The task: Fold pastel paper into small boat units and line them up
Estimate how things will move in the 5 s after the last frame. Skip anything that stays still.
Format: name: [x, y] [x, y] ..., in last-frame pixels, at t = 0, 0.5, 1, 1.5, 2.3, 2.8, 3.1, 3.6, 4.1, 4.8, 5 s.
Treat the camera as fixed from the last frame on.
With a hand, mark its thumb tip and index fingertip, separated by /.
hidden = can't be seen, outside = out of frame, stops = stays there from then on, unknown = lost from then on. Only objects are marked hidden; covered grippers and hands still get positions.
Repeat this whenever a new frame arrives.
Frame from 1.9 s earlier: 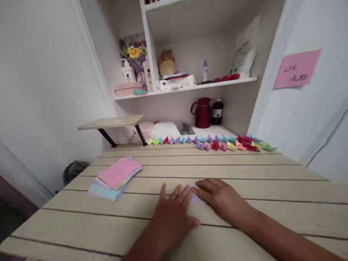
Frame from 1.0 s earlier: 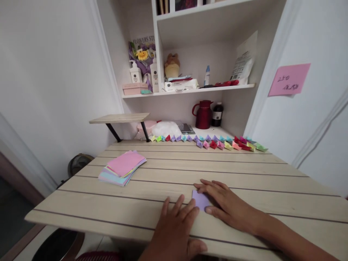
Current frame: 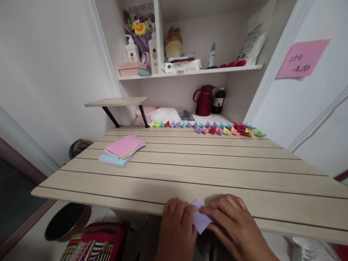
lavender origami paper: [200, 217] [200, 211] [201, 206] [199, 202] [201, 214] [201, 210] [201, 209] [200, 209] [199, 209] [200, 205] [200, 205]
left hand: [189, 222]/[199, 214] [197, 209]/[199, 218] [192, 221]/[206, 217] [197, 225]/[203, 207] [193, 217]/[199, 209] [194, 209]/[195, 214] [193, 208]/[192, 212] [190, 206]/[194, 204] [188, 219]/[196, 205] [202, 232]/[205, 215] [200, 231]/[203, 214]
right hand: [210, 223]/[199, 207] [202, 202]/[204, 209] [195, 203]/[194, 201] [208, 198]/[197, 184] [215, 228]/[204, 212] [212, 216]/[209, 217] [212, 214]/[211, 217] [208, 207]/[210, 210] [208, 209]/[202, 206] [211, 241]/[202, 216] [212, 244]/[203, 215]

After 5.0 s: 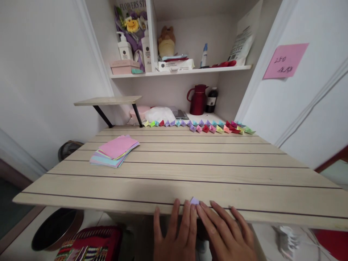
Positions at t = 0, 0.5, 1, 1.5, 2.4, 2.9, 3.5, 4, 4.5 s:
lavender origami paper: [194, 202] [194, 206] [195, 209] [202, 180] [179, 142] [177, 147] stops
left hand: [195, 228]/[197, 211] [176, 229]/[188, 210] [190, 223]/[191, 211] [176, 186]/[175, 175] [178, 144]/[177, 145] [178, 144]/[179, 150] stops
right hand: [206, 240]/[197, 213] [210, 234]/[198, 210] [210, 222]/[200, 210] [206, 180]/[205, 182] [180, 144]/[180, 148] [184, 139]/[179, 140] [179, 146]/[176, 141] [180, 147]/[175, 144] [180, 149]/[176, 147]

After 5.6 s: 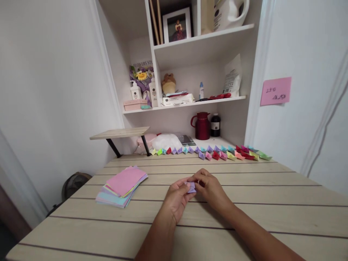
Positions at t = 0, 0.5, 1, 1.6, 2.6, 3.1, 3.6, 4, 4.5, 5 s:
lavender origami paper: [191, 188] [183, 180] [186, 181] [187, 181] [186, 175] [188, 177] [193, 185] [193, 177] [196, 171] [194, 173]
left hand: [193, 185]/[193, 178] [183, 178]/[177, 171] [186, 180]/[182, 173] [189, 180]/[186, 177] [185, 177]/[183, 176] [187, 180]/[187, 180] [195, 184]/[194, 189] [186, 176]/[187, 178] [190, 179]/[192, 179] [191, 180]/[193, 179]
right hand: [195, 185]/[189, 183] [195, 174]/[191, 183] [189, 186]/[193, 188] [190, 184]/[197, 191] [189, 178]/[191, 185] [189, 182]/[190, 174] [193, 180]/[195, 186] [194, 174]/[196, 178] [199, 172]/[200, 174] [197, 173]/[197, 175]

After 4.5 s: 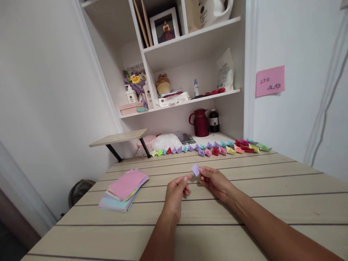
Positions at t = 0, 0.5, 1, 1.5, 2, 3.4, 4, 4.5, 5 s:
lavender origami paper: [195, 170] [193, 172] [189, 175] [186, 178] [186, 177] [190, 179] [190, 181] [188, 181] [190, 184]
left hand: [189, 178]/[192, 177] [189, 179]/[193, 178] [181, 174]/[189, 179] [181, 174]/[185, 182] [184, 176]/[184, 182] [187, 180]/[183, 173] [187, 181]/[187, 179] [183, 182]/[186, 182] [186, 183]/[190, 185]
right hand: [198, 170]/[199, 172] [195, 171]/[196, 174] [193, 172]/[192, 174] [191, 176]/[189, 177] [193, 170]/[188, 168] [192, 176]/[193, 174] [191, 178]/[191, 178] [190, 182]/[186, 176] [191, 180]/[190, 182]

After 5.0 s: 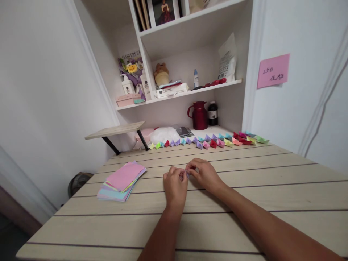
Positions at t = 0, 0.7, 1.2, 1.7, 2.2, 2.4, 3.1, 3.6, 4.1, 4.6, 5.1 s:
left hand: [184, 174]/[187, 175] [178, 172]/[181, 171] [184, 174]/[187, 175] [184, 175]/[186, 176] [181, 176]/[182, 176] [181, 175]/[182, 175] [180, 177]/[183, 177] [180, 177]/[183, 177] [181, 177]/[183, 178] [184, 177]/[186, 178] [184, 180]/[187, 175]
right hand: [189, 171]/[187, 173] [193, 168]/[192, 171] [190, 172]/[188, 174] [190, 173]/[187, 175] [193, 171]/[191, 173] [190, 174]/[188, 176] [188, 181]/[180, 168] [186, 180]/[180, 168] [192, 177]/[182, 166] [193, 177]/[187, 175] [192, 177]/[189, 176]

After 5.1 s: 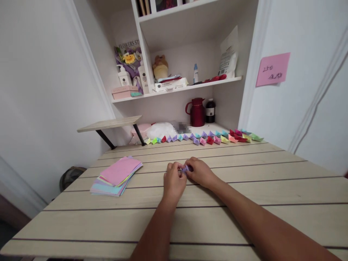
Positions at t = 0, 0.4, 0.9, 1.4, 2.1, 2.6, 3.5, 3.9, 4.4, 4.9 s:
left hand: [180, 175]/[183, 170] [180, 176]/[183, 172] [181, 175]/[184, 172] [183, 175]/[184, 174] [179, 174]/[185, 172] [179, 174]/[184, 173] [184, 173]/[186, 175] [180, 170]/[182, 171] [179, 168]/[179, 170] [181, 168]/[177, 160]
right hand: [188, 172]/[185, 171] [189, 173]/[184, 171] [190, 173]/[185, 172] [190, 172]/[185, 171] [189, 173]/[184, 164] [189, 173]/[186, 172] [190, 170]/[189, 172] [188, 160]/[190, 170] [186, 169]/[190, 165] [187, 166]/[187, 153]

